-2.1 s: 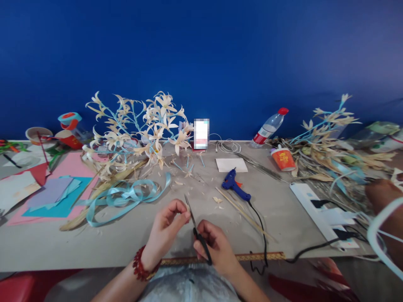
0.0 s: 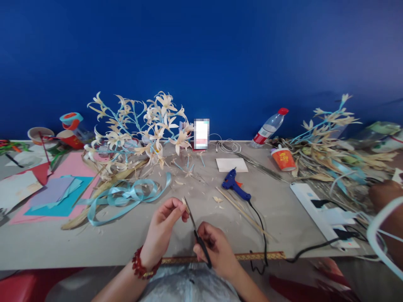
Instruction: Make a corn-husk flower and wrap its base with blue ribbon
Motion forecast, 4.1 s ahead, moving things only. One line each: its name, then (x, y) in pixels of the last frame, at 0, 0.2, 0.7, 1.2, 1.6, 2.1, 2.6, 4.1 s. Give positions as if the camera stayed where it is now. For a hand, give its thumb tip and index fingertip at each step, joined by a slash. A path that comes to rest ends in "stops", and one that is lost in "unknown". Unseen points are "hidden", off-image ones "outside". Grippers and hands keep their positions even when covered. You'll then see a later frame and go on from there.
black-handled scissors: (197, 235) (196, 234) (197, 233) (196, 232) (198, 228) (198, 226) (198, 226) (200, 216)
right hand: (190, 246)/(201, 244) (189, 247)/(202, 244) (189, 244)/(202, 243) (189, 248)/(202, 243) (192, 238)/(204, 237) (193, 236)/(203, 234) (195, 234)/(204, 236) (200, 212)/(195, 202)

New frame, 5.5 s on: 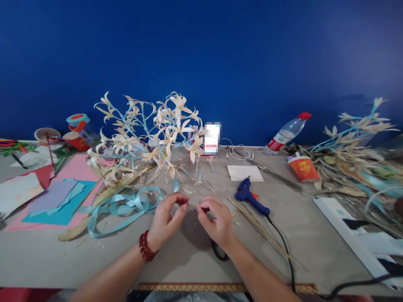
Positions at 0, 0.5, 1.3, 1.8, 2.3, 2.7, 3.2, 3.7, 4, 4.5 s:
small corn-husk piece: (196, 207) (197, 208) (193, 209) (193, 208) (203, 204) (193, 208) stops
left hand: (184, 203)/(186, 203) (182, 204)/(185, 206) (188, 208)/(190, 211) (189, 210)/(192, 213) (187, 210)/(189, 216) (188, 211)/(190, 216) (188, 210)/(190, 215) (187, 208)/(189, 213) stops
right hand: (200, 207)/(199, 213) (201, 208)/(200, 215) (197, 210)/(196, 217) (196, 210)/(196, 213) (204, 205)/(203, 208) (198, 207)/(197, 212) (197, 208)/(196, 210) (198, 207)/(196, 210) (199, 207)/(197, 204) (197, 207)/(195, 210)

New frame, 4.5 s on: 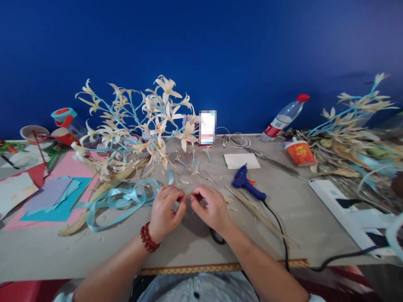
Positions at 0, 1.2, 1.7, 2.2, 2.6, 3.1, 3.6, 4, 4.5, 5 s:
small corn-husk piece: (189, 195) (198, 185) (208, 179) (200, 186) (198, 186) (198, 187) (201, 184) (198, 188) (188, 203) (188, 202)
light blue ribbon: (123, 199) (123, 199) (123, 199) (123, 199) (123, 199) (123, 199) (123, 199) (123, 199) (129, 206) (131, 203)
left hand: (184, 198)/(187, 201) (182, 183)/(184, 184) (179, 175)/(183, 176) (163, 214)/(169, 213) (155, 213)/(158, 205) (138, 182)/(145, 184) (122, 184)/(128, 182) (89, 222)/(92, 211) (120, 211)/(125, 204) (128, 208)/(132, 205)
right hand: (193, 197)/(192, 199) (200, 189)/(200, 186) (211, 181)/(208, 184) (203, 187)/(201, 191) (200, 187)/(199, 190) (199, 188)/(199, 192) (203, 185)/(203, 190) (200, 189)/(199, 193) (189, 204)/(190, 207) (190, 203)/(189, 206)

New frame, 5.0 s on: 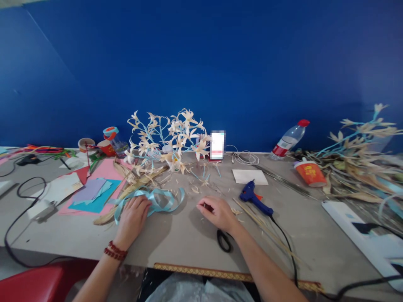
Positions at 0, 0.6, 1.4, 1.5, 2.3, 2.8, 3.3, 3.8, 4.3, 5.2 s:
black-handled scissors: (222, 234) (222, 234) (222, 234) (222, 234) (222, 234) (223, 230) (210, 249) (203, 255) (205, 255) (209, 252)
small corn-husk piece: (198, 206) (210, 201) (197, 229) (200, 228) (197, 227) (194, 230) (191, 227) (191, 228) (191, 230) (189, 234)
light blue ribbon: (152, 202) (146, 204) (143, 206) stops
left hand: (149, 206)/(151, 205) (125, 206)/(129, 202) (178, 215)/(182, 207) (177, 215)/(180, 213) (197, 225)/(195, 232) (194, 227)/(192, 235) (190, 227)/(189, 234) (192, 232)/(188, 238) (193, 234)/(189, 239) (190, 232)/(188, 236)
right hand: (200, 206)/(199, 210) (213, 202)/(212, 206) (202, 230)/(205, 237) (204, 227)/(207, 235) (215, 232)/(213, 233) (229, 239)/(229, 232) (207, 255)/(216, 252) (200, 265)/(209, 264) (198, 266)/(211, 265) (203, 262)/(214, 260)

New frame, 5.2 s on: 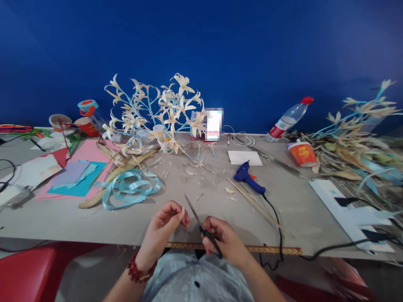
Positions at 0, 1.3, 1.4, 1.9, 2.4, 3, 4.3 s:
black-handled scissors: (203, 230) (208, 234) (208, 234) (208, 234) (211, 229) (213, 207) (201, 229)
small corn-husk piece: (183, 215) (186, 206) (187, 206) (187, 207) (186, 208) (196, 212) (189, 209)
left hand: (184, 212)/(182, 217) (187, 206)/(185, 191) (187, 206)/(185, 191) (187, 205)/(185, 192) (186, 206)/(184, 192) (196, 212)/(196, 211) (191, 206)/(189, 214)
right hand: (197, 240)/(208, 236) (203, 247)/(213, 241) (202, 248)/(214, 242) (202, 251)/(215, 240) (203, 241)/(217, 234) (196, 218)/(208, 213) (193, 239)/(205, 236)

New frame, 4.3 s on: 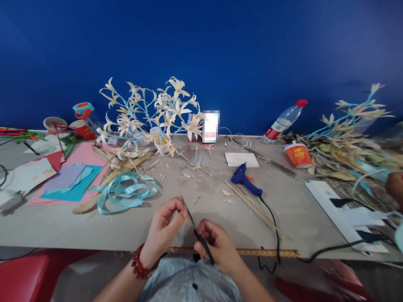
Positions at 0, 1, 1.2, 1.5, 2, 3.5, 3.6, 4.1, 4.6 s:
black-handled scissors: (197, 233) (205, 210) (211, 206) (210, 208) (201, 233) stops
small corn-husk piece: (185, 213) (193, 221) (190, 215) (192, 214) (189, 210) (187, 213) (188, 213) (189, 216) (189, 217)
left hand: (187, 210)/(185, 218) (190, 219)/(188, 226) (191, 215)/(192, 217) (191, 213)/(193, 221) (188, 207)/(188, 215) (188, 209)/(184, 217) (189, 210)/(185, 218) (191, 212)/(186, 220) (192, 213)/(186, 220)
right hand: (189, 244)/(201, 240) (192, 224)/(202, 213) (195, 219)/(205, 211) (192, 218)/(203, 212) (202, 249)/(205, 240) (197, 247)/(206, 239) stops

